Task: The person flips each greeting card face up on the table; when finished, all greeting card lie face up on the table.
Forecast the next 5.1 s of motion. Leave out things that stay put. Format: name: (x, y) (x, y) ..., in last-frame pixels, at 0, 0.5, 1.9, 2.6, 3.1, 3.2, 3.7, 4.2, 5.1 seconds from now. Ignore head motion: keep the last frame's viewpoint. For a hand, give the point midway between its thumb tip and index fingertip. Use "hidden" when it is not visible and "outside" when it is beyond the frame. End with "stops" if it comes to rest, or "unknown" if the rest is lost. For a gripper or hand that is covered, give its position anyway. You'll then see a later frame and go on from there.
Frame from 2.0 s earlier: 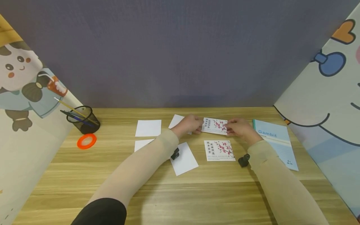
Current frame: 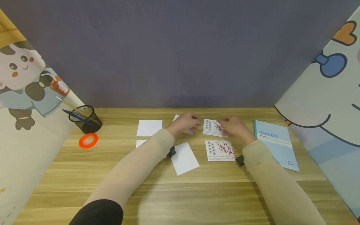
left hand: (203, 120) (194, 118) (179, 119) (179, 120) (175, 119) stops
right hand: (222, 121) (208, 120) (196, 129) (195, 132) (196, 132) (196, 132) (196, 131) (196, 131) (198, 128)

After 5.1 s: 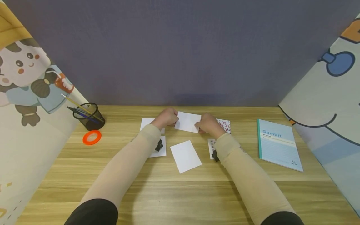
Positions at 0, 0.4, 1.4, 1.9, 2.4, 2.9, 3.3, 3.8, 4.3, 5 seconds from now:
white greeting card with plum blossom print: (188, 122) (189, 121) (190, 117) (191, 115) stops
left hand: (177, 120) (178, 118) (181, 115) stops
right hand: (201, 126) (202, 125) (203, 118) (204, 115) stops

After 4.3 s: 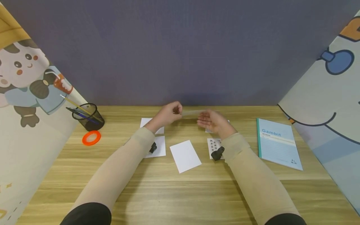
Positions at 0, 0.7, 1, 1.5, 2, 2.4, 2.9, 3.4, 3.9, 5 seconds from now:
white greeting card with plum blossom print: (192, 112) (190, 113) (190, 114) (191, 115) (191, 114) (190, 115) (189, 116) (188, 117) (187, 117) (185, 122)
left hand: (183, 114) (181, 113) (181, 113) (182, 112) (182, 110) (181, 111) (180, 110) (180, 112) (179, 113) (177, 119)
right hand: (205, 112) (204, 113) (204, 114) (204, 115) (204, 116) (204, 116) (202, 116) (201, 116) (200, 117) (196, 121)

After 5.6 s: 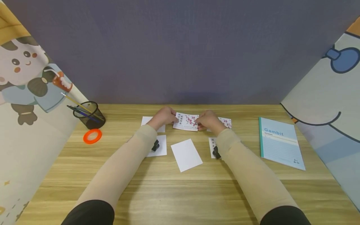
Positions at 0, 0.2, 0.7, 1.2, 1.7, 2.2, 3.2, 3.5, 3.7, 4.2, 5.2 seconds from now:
left hand: (178, 119) (178, 119) (179, 121) (178, 122) (179, 122) (179, 122) (187, 139) (188, 143) (187, 144) (188, 148) (188, 148)
right hand: (198, 122) (199, 123) (199, 125) (199, 123) (200, 123) (197, 122) (194, 132) (194, 136) (194, 140) (195, 144) (194, 151)

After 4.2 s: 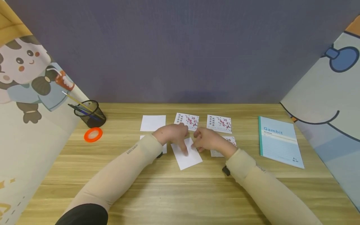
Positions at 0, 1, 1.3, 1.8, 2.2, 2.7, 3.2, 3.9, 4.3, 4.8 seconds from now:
left hand: (188, 147) (188, 146) (187, 148) (187, 150) (186, 150) (186, 151) (185, 149) (183, 146) (183, 145) (181, 143)

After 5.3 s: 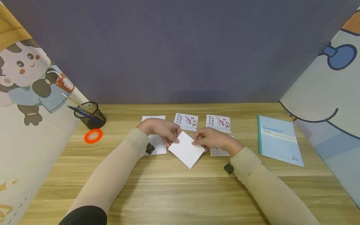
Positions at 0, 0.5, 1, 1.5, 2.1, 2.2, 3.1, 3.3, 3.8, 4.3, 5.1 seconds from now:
white greeting card with plum blossom print: (187, 149) (189, 144) (191, 137) (192, 130) (193, 126) (193, 126) (194, 120) (194, 120) (193, 120) (192, 124) (191, 126)
left hand: (179, 141) (180, 137) (181, 131) (182, 127) (183, 124) (183, 123) (181, 119) (182, 118) (182, 120) (182, 121) (180, 123)
right hand: (195, 143) (196, 138) (198, 131) (203, 120) (208, 119) (208, 118) (208, 123) (208, 123) (207, 122) (206, 124) (205, 127)

